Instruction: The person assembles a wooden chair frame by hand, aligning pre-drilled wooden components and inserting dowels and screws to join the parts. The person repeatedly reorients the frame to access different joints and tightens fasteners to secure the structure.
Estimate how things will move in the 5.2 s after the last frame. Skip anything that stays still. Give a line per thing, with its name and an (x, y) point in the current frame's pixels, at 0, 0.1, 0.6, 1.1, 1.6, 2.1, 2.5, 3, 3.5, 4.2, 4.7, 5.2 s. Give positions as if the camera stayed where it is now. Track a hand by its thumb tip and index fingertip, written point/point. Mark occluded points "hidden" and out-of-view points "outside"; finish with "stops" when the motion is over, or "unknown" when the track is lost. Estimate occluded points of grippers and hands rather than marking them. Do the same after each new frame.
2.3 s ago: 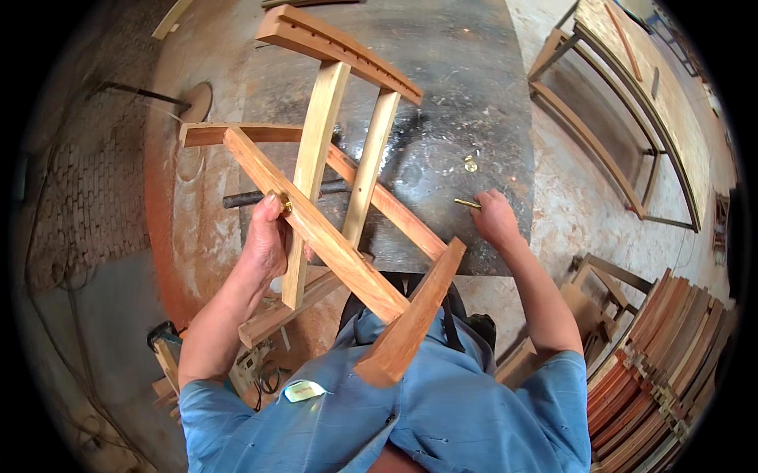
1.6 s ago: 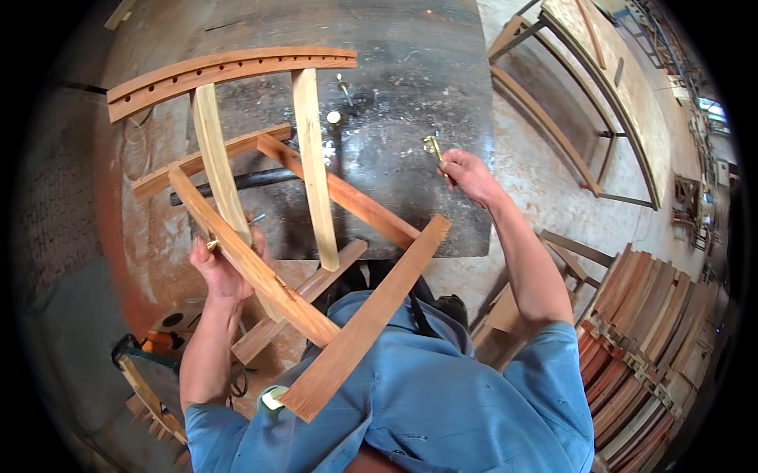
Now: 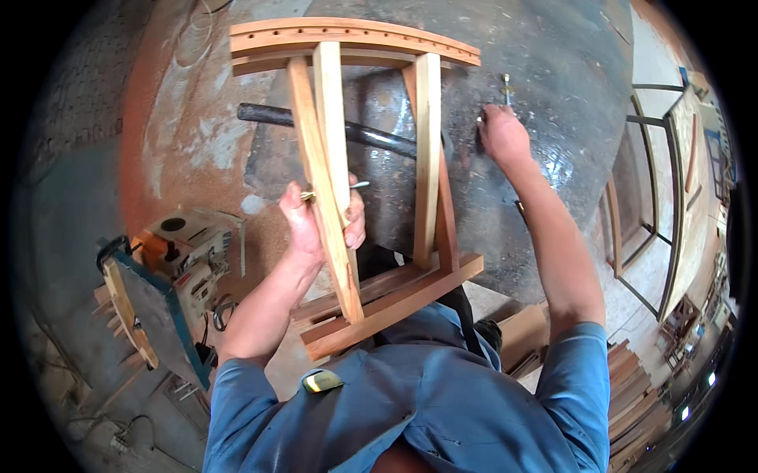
wooden folding chair frame: (367, 177) (362, 174) (361, 176) (360, 175) (357, 174) (354, 174) (366, 173) (360, 176) (355, 176) stops
brass rod-shaped driver tool: (520, 209) (520, 209) (520, 209) (520, 209) (520, 209) (520, 209) (524, 207) (523, 211) (461, 191) (356, 202) (364, 191) (361, 181)
steel bolt with brass head: (335, 190) (332, 187) (333, 182) (330, 183) (329, 183) (324, 183) stops
brass washer: (481, 119) (481, 124) (371, 174) (363, 177) (361, 177) (346, 181) hidden hidden hidden hidden hidden hidden
left hand: (278, 182)/(351, 181) (280, 177)/(352, 175) (281, 171)/(353, 171) (277, 172)/(354, 163) (287, 169)/(355, 170) (283, 171)/(346, 170) (281, 171)/(340, 167) (277, 170)/(343, 167) (280, 171)/(335, 170) (279, 170)/(340, 170) (279, 171)/(335, 171) (279, 172)/(335, 173)
right hand: (485, 120)/(486, 115) (483, 121)/(486, 122) (381, 175)/(369, 171) (373, 177)/(365, 175) (366, 179)/(366, 174) (362, 185)/(350, 175) (518, 209)/(520, 208) (525, 217)/(527, 214) (467, 201)/(466, 192) (366, 223)/(372, 226) (385, 200)/(376, 195) (378, 179)/(376, 187)

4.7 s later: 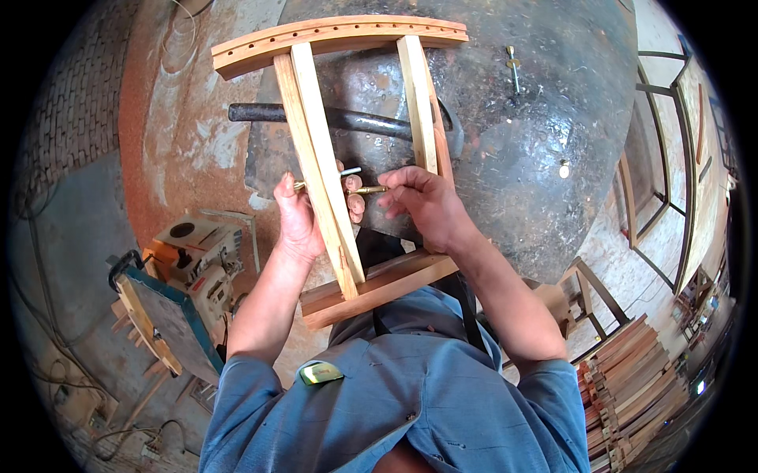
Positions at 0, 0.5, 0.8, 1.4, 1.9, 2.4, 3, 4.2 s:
brass rod-shaped driver tool: (372, 189) (369, 181) (368, 168) (365, 170) (348, 174) (363, 191) (366, 173) (360, 168)
right hand: (396, 190)/(386, 185) (386, 169)/(384, 178) (374, 157)/(368, 165) (368, 163)/(361, 167) (350, 166)/(346, 175) (374, 197)/(369, 187) (396, 179)/(394, 177) (389, 173)/(391, 171)

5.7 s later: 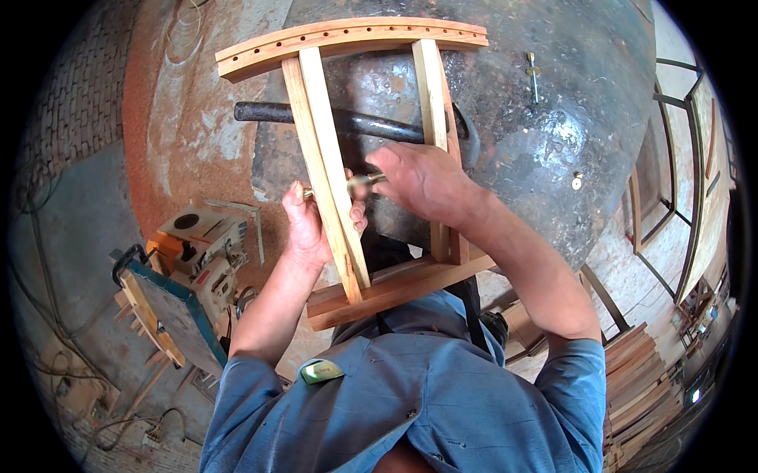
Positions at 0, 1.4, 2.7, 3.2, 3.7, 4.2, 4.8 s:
right hand: (387, 179)/(389, 176) (388, 177)/(373, 160) (382, 171)/(384, 167) (384, 177)/(378, 169) (381, 172)/(373, 161) (380, 176)/(370, 163) (378, 178)/(362, 155)

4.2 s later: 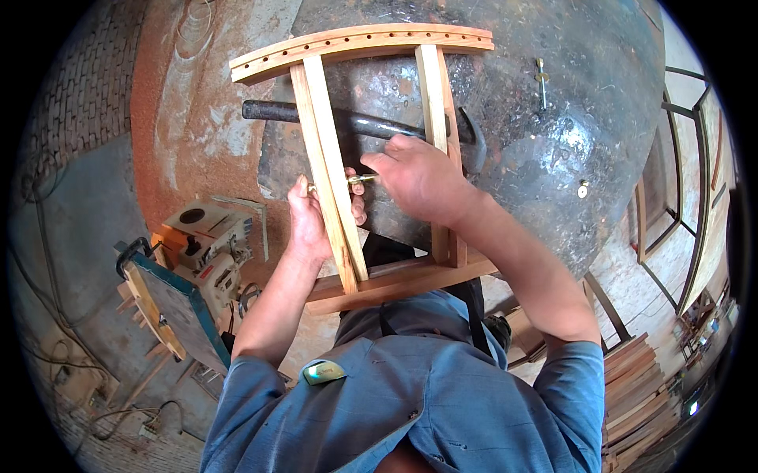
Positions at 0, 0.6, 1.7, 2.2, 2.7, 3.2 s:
left hand: (297, 172)/(351, 171) (295, 174)/(351, 171) (297, 174)/(351, 171) (299, 173)/(352, 170) (295, 177)/(342, 177) (302, 183)/(324, 184)
right hand: (385, 178)/(377, 164) (384, 179)/(368, 156) (384, 174)/(372, 158) (388, 180)/(388, 174) stops

